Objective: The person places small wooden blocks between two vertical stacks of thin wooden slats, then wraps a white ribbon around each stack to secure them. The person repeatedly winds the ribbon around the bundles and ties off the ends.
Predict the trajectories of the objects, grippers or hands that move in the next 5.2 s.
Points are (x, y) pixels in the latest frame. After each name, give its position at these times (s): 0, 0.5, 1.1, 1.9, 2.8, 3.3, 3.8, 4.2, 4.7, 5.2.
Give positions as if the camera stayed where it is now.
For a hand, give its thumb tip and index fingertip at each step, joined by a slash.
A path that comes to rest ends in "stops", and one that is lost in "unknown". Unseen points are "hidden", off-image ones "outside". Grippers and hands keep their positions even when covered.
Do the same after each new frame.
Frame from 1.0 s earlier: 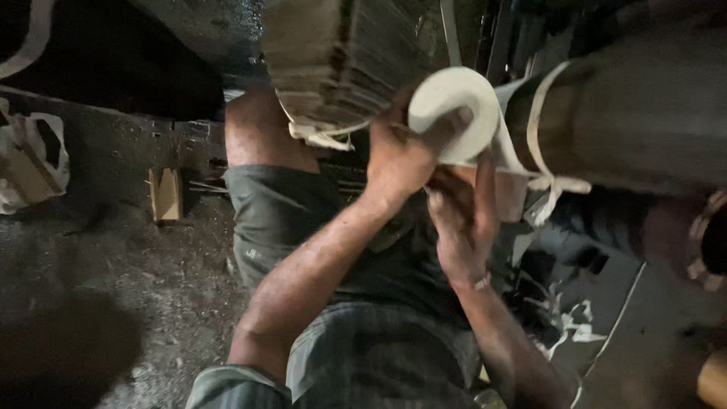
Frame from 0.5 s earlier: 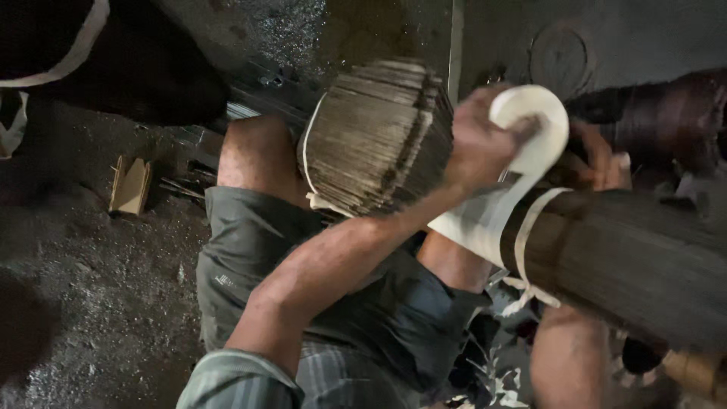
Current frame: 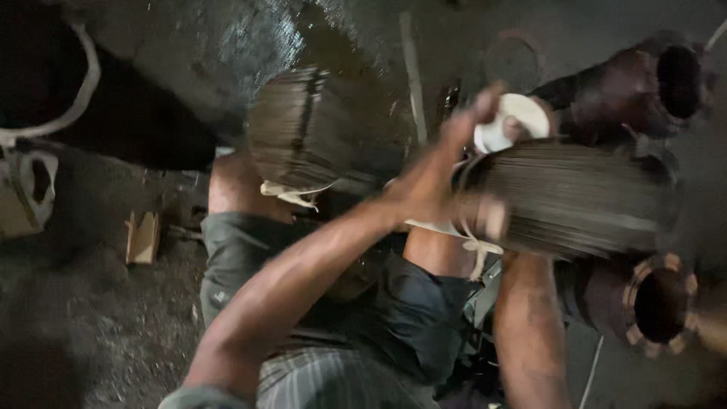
white ribbon roll: (518, 120) (503, 160) (539, 146) (449, 321) (428, 327) (429, 317) (425, 290) (409, 257) (412, 222) (446, 134)
white cloth tie strip: (476, 243) (476, 243) (476, 243) (476, 243) (467, 247) (491, 269) (592, 353) hidden hidden hidden
left hand: (504, 201)/(492, 94) (507, 278)/(521, 171) (473, 266)/(490, 138) (444, 298)/(426, 292) (443, 315)/(434, 307) (447, 308)/(427, 296) (446, 283)/(437, 262) (435, 247)/(425, 237) (415, 219)/(410, 189) (454, 125)/(442, 109)
right hand: (502, 155)/(518, 126) (491, 175)/(510, 147) (501, 151)/(543, 131) (452, 340)/(481, 316) (488, 265)/(476, 259) (542, 370)/(533, 373) outside/(649, 404) (431, 297)/(449, 251) (410, 256)/(431, 224) (554, 204)/(544, 185)

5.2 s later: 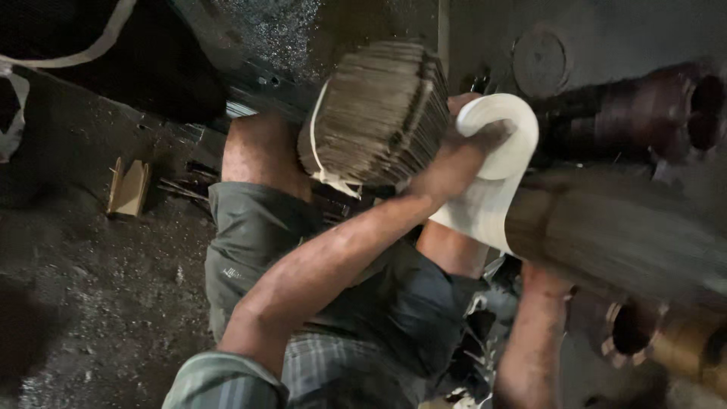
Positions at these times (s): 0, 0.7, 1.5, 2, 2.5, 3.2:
white ribbon roll: (496, 134) (574, 121) (591, 103) (600, 113) (584, 110) (574, 333)
left hand: (511, 127)/(497, 105) (586, 182)/(563, 80) (581, 247)/(639, 136) (580, 268)/(627, 160) (536, 264)/(604, 142) (462, 293)/(461, 260)
right hand: (581, 221)/(571, 199) (590, 150)/(590, 103) (573, 161)/(568, 121) (562, 151)/(575, 115) (563, 136)/(597, 107) (567, 335)/(601, 318)

